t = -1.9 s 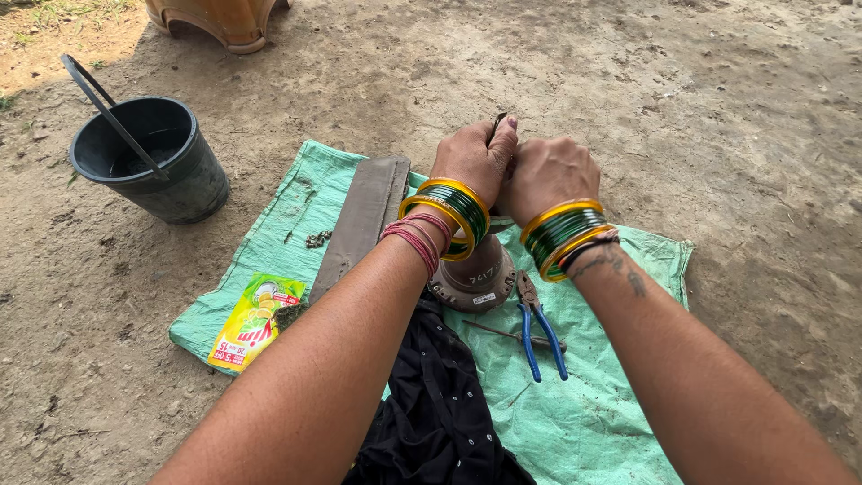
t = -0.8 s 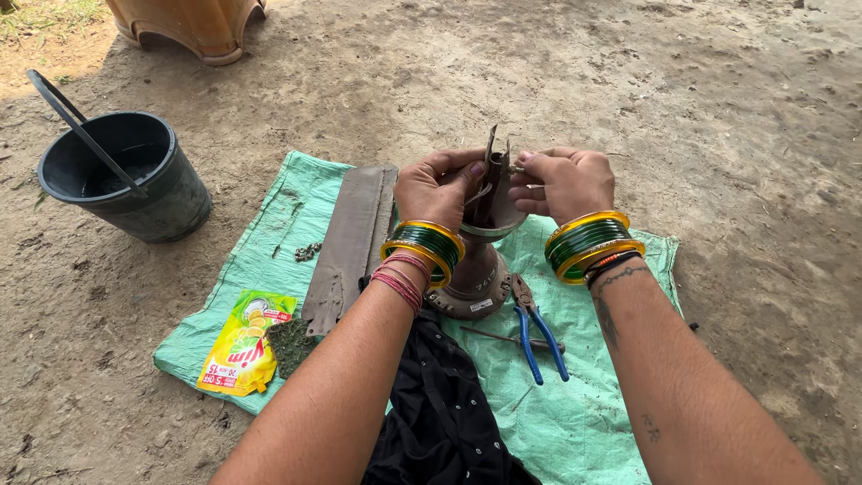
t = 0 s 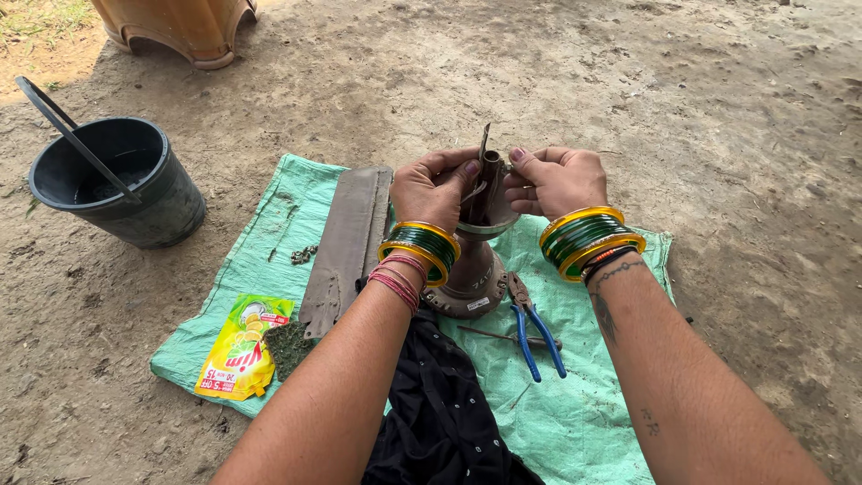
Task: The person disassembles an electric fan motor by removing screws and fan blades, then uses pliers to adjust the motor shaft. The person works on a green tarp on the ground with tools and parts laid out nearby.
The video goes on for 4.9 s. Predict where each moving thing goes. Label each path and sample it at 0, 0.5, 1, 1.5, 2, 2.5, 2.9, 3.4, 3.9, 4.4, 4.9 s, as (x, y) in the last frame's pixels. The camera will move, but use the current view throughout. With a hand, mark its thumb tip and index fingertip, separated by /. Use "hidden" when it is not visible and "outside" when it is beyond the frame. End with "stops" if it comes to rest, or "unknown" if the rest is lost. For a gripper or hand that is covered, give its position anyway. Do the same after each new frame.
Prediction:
left hand: (477, 165)/(478, 150) (476, 165)/(477, 150) (474, 166)/(476, 151) (475, 167)/(475, 152) (475, 164)/(477, 152) (489, 167)/(495, 152) (486, 159)/(490, 144) (491, 163)/(493, 144) (490, 160)/(493, 142) (472, 164)/(478, 159) (484, 171)/(479, 161)
right hand: (516, 159)/(516, 168) (514, 164)/(513, 167) (511, 154)/(511, 155) (506, 163)/(507, 158) (511, 166)/(511, 168) (502, 166)/(498, 190) (514, 168)/(511, 169) (505, 166)/(507, 184) (516, 168)/(524, 171) (507, 166)/(502, 192) (507, 160)/(504, 187)

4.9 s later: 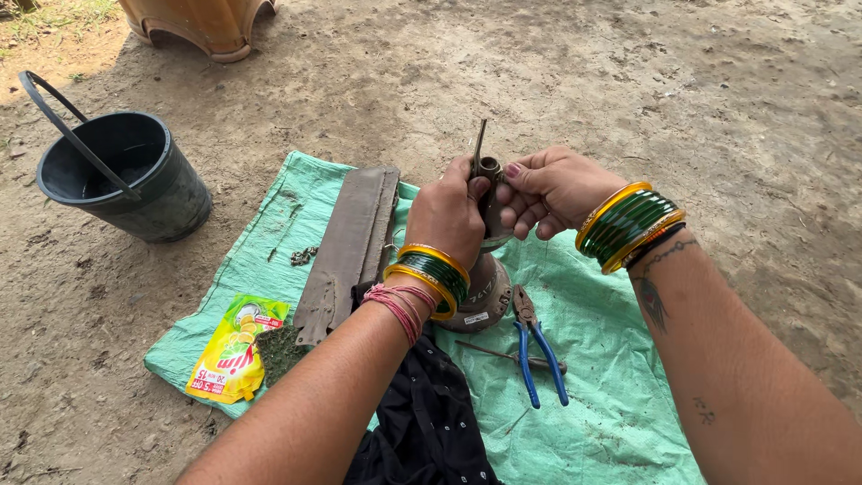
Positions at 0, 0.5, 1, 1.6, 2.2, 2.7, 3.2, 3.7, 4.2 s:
blue-handled pliers: (532, 337) (532, 337) (532, 337) (532, 337) (532, 337) (526, 327) (562, 266) (557, 276) (553, 268)
left hand: (482, 179)/(479, 167) (506, 183)/(464, 171) (504, 176)/(465, 167) (497, 191)/(460, 167) (498, 179)/(458, 164) (498, 173)/(459, 158) (500, 174)/(459, 159) (497, 185)/(464, 155) (497, 190)/(468, 151)
right hand: (510, 167)/(505, 195) (509, 165)/(510, 203) (506, 180)/(519, 198) (509, 183)/(526, 187) (527, 213)/(534, 210) (528, 335)/(543, 326) (564, 261)/(550, 261) (565, 277)/(542, 282) (571, 282)/(552, 282)

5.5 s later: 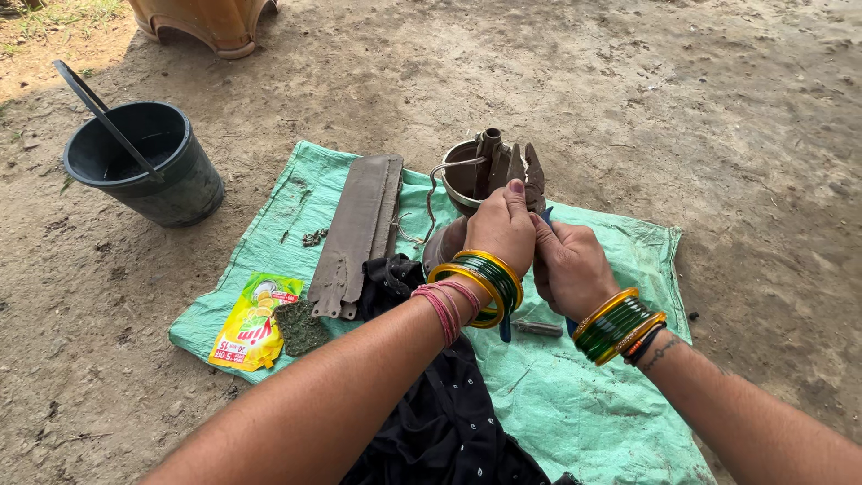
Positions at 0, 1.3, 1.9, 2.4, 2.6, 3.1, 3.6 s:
blue-handled pliers: (533, 218) (548, 218) (553, 217) (565, 213) (560, 208) (562, 212) (556, 215)
left hand: (515, 181)/(519, 203) (527, 178)/(542, 210) (542, 173)/(550, 211) (560, 174)/(563, 219) (564, 170)/(568, 215) (564, 179)/(566, 217) (537, 182)/(506, 221)
right hand: (535, 218)/(533, 258) (551, 218)/(558, 221) (559, 216)/(564, 221) (572, 211)/(584, 215) (571, 208)/(582, 214) (569, 226)/(578, 216) (580, 243)/(568, 264)

